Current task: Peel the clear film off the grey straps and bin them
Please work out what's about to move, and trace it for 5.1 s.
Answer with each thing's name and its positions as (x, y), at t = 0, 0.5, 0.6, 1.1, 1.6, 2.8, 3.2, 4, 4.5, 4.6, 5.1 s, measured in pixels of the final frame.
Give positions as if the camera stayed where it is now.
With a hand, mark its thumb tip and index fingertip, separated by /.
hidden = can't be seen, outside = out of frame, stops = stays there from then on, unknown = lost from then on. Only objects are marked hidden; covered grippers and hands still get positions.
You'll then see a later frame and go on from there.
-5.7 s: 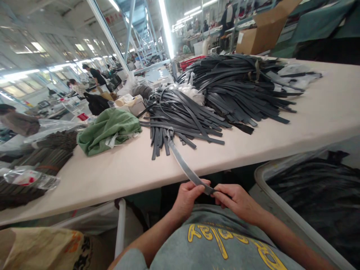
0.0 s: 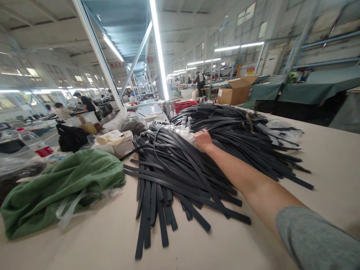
clear plastic film sleeve: (192, 138) (201, 163) (208, 179) (230, 203) (262, 228) hidden outside (144, 244) (145, 250) (157, 250) (135, 255)
grey strap: hidden hidden hidden hidden hidden (190, 174) (189, 177) (217, 242) outside outside outside
left hand: (174, 246)/(173, 227) outside outside/(202, 263) outside outside unknown
right hand: (191, 142)/(193, 139) (227, 186)/(224, 189) (243, 222)/(240, 227) outside outside (213, 198)/(215, 197) (209, 195)/(214, 195) outside unknown

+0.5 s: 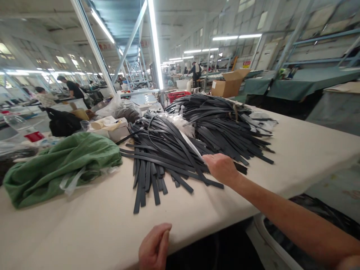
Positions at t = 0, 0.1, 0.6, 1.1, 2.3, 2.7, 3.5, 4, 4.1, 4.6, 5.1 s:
clear plastic film sleeve: (190, 143) (194, 155) (209, 169) (228, 182) hidden (118, 234) (142, 198) (143, 201) (152, 200) (136, 202) (139, 204)
grey strap: hidden hidden hidden hidden (181, 154) (180, 156) (197, 197) (232, 251) (229, 260) (230, 252) (219, 247)
left hand: (169, 233)/(171, 229) (182, 219)/(185, 211) (228, 219)/(224, 219) (243, 253)/(231, 244) unknown
right hand: (209, 160)/(207, 163) (218, 184)/(216, 187) (247, 251)/(234, 238) (222, 216)/(228, 223) (199, 172)/(200, 171) (195, 170)/(199, 170) outside unknown

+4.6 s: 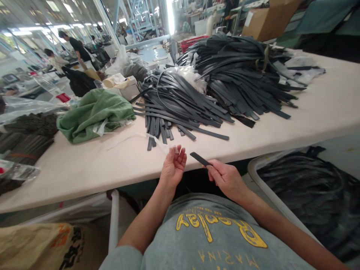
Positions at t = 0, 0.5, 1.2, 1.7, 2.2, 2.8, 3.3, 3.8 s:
clear plastic film sleeve: (147, 137) (150, 138) (152, 137) (154, 138) (155, 139) (154, 139) (156, 140) (152, 139)
grey strap: (217, 170) (209, 167) (208, 171) (208, 170) (208, 171) (211, 177) (209, 178) (201, 176)
left hand: (173, 147)/(175, 149) (178, 151)/(180, 153) (180, 152)/(182, 152) (181, 153)/(183, 153) (181, 154)/(183, 154) (180, 160)/(181, 158) (182, 160)/(183, 158) (186, 166)/(186, 168)
right hand: (208, 166)/(205, 171) (201, 165)/(201, 172) (199, 167)/(202, 176) (200, 167)/(202, 176) (201, 169)/(204, 177) (204, 174)/(205, 181) (202, 176)/(204, 184) (198, 174)/(198, 180)

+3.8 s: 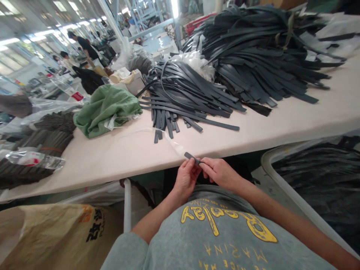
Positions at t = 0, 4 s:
clear plastic film sleeve: (157, 131) (173, 177)
grey strap: (207, 167) (178, 183)
left hand: (192, 158)/(192, 160) (147, 127)/(150, 124)
right hand: (204, 166)/(204, 172) (220, 166)/(213, 170)

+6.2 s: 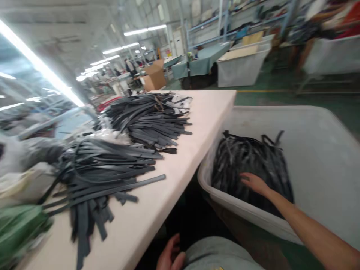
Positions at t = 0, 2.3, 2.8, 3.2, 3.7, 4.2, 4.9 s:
grey strap: hidden (192, 167) (189, 155) (189, 155) (189, 155) (162, 222) (167, 206)
clear plastic film sleeve: hidden hidden hidden (118, 137) (111, 153) (122, 170) (131, 171)
right hand: (237, 170)/(238, 173) (182, 143)/(181, 145) (182, 147)/(181, 146) (182, 147)/(181, 145) (181, 146)/(180, 145) (136, 216)/(135, 222) (150, 209)/(150, 213)

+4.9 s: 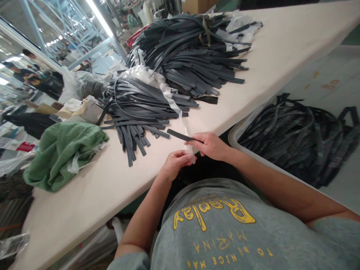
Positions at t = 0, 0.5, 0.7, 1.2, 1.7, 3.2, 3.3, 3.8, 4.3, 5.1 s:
grey strap: (205, 145) (221, 156) (219, 155) (207, 154) (151, 178) (171, 182) (177, 186) (176, 190) (175, 184) (193, 193)
clear plastic film sleeve: (174, 106) (173, 103) (175, 104) (165, 106) (130, 133) (117, 210) (120, 211) (131, 228) (133, 219) (157, 196)
left hand: (193, 155)/(192, 156) (184, 132)/(185, 136) (192, 136)/(192, 139) (180, 149)/(183, 151) (107, 177)/(109, 177) (149, 192)/(155, 189) (152, 199)/(156, 198) (157, 203)/(158, 209) (155, 198)/(155, 203) (156, 196)/(155, 199)
right hand: (190, 143)/(187, 147) (211, 154)/(212, 162) (206, 151)/(208, 159) (204, 160)/(195, 153) (145, 187)/(142, 185) (171, 185)/(180, 188) (174, 188)/(185, 190) (167, 199)/(163, 194) (167, 192)/(161, 185) (176, 205)/(169, 215)

